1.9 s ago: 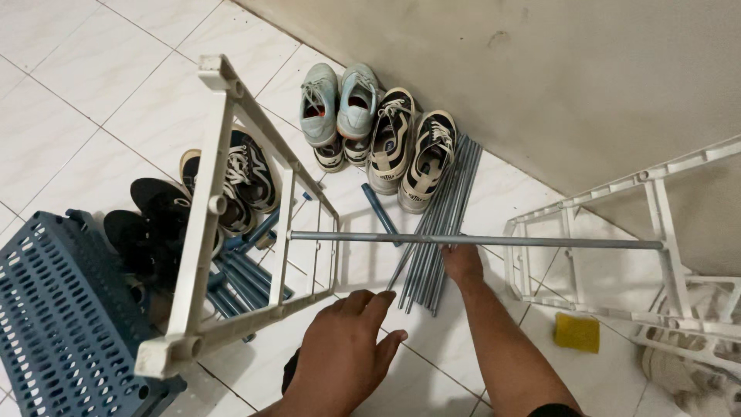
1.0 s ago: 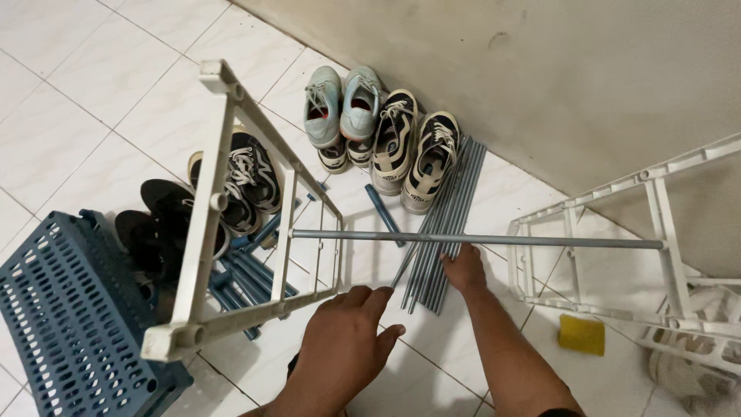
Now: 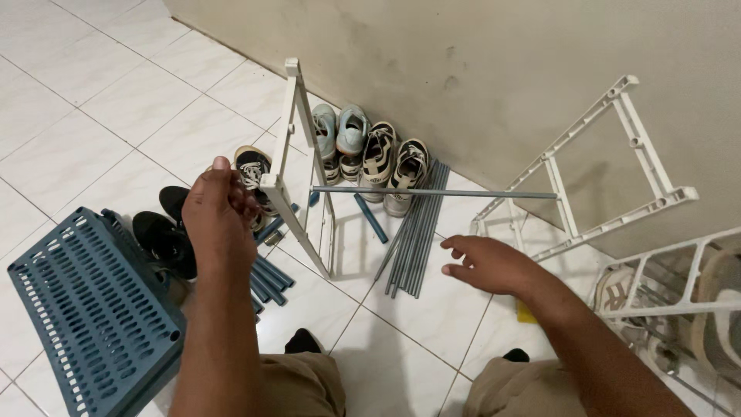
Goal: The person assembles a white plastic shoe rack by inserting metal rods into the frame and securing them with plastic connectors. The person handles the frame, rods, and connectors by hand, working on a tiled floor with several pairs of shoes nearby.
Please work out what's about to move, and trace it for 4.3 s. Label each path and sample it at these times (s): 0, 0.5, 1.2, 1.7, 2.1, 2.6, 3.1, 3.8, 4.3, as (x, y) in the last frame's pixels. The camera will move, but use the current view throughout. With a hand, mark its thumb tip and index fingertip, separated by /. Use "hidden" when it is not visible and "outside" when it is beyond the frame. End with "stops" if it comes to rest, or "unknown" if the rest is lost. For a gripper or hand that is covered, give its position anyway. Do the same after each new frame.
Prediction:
white plastic ladder-like side frame: (307, 183) (341, 186) (409, 192) (411, 204) (412, 207) (406, 206) (386, 205) (367, 188) (361, 159)
long gray metal rod: (434, 192) (434, 192) (528, 217) (529, 226) (531, 235) (529, 230) (536, 232) (539, 236) (567, 249)
left hand: (214, 164)/(233, 178) (345, 202)/(340, 193) (411, 230)/(407, 210) (418, 236)/(409, 213) (416, 237)/(408, 218) (411, 238)/(402, 217) (387, 225)/(390, 214) (334, 190)/(365, 192) (412, 206)/(363, 142)
right hand: (447, 271)/(446, 248) (449, 253)/(452, 236) (414, 224)/(411, 205) (415, 234)/(410, 215) (411, 233)/(421, 224) (408, 232)/(423, 229) (416, 228)/(426, 231) (416, 239)/(426, 231) (449, 253)/(459, 246)

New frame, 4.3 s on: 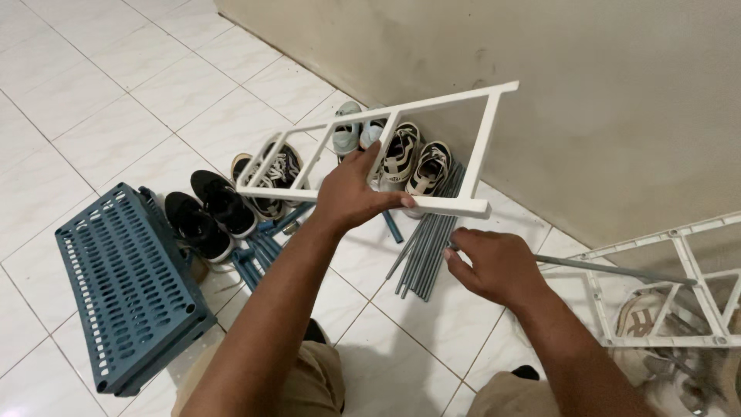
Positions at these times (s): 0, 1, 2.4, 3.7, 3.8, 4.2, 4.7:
white plastic ladder-like side frame: (368, 156) (389, 121) (397, 136) stops
white plastic ladder-like side frame: (683, 284) (592, 213) (684, 209) (595, 210) (587, 205) (515, 195) (519, 193)
long gray metal rod: (570, 263) (552, 257) (514, 225) (432, 210) (426, 205) (400, 233) (388, 239)
left hand: (414, 205)/(375, 142) (435, 183)/(410, 142) (491, 227)/(488, 229) (415, 221)/(409, 207) (440, 219)/(429, 192) (495, 232)/(491, 215) (498, 230)/(488, 225)
right hand: (448, 255)/(459, 249) (443, 288)/(442, 271) (443, 282)/(430, 258) (599, 211)/(577, 214) (588, 211)/(568, 213) (518, 236)/(506, 232) (515, 236)/(500, 233)

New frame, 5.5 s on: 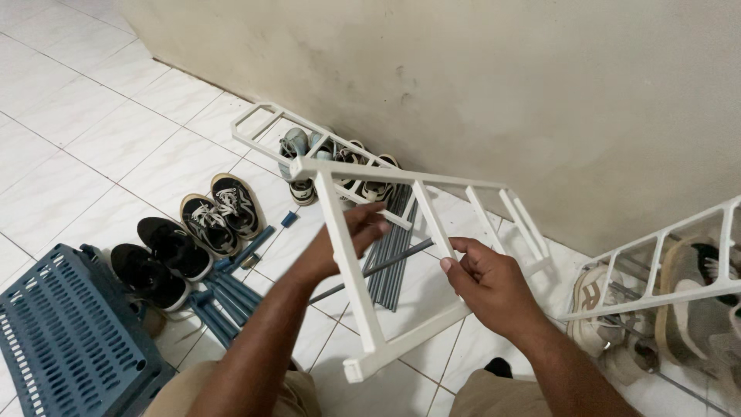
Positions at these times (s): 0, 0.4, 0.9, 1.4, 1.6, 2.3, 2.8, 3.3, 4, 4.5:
white plastic ladder-like side frame: (428, 237) (446, 241) (496, 199) (518, 175) (499, 146) (469, 137) (450, 155) (409, 153) (358, 147) (348, 155)
long gray metal rod: (370, 271) (396, 281) hidden hidden hidden (443, 240) (486, 273) (533, 308) (470, 275) (498, 283)
left hand: (383, 227)/(379, 208) (263, 186)/(263, 175) (357, 254)/(322, 201) (430, 310)/(423, 293) (412, 288)/(408, 273) (379, 270)/(384, 281) (389, 268)/(382, 256) (383, 249)/(389, 242) (333, 230)/(336, 213) (324, 221)/(332, 214)
right hand: (444, 263)/(444, 248) (420, 287)/(422, 262) (416, 280)/(425, 260) (420, 250)/(432, 226) (425, 252)/(435, 233) (427, 238)/(427, 232) (413, 233)/(410, 240) (400, 255)/(409, 257) (413, 250)/(424, 278) (411, 256)/(435, 266)

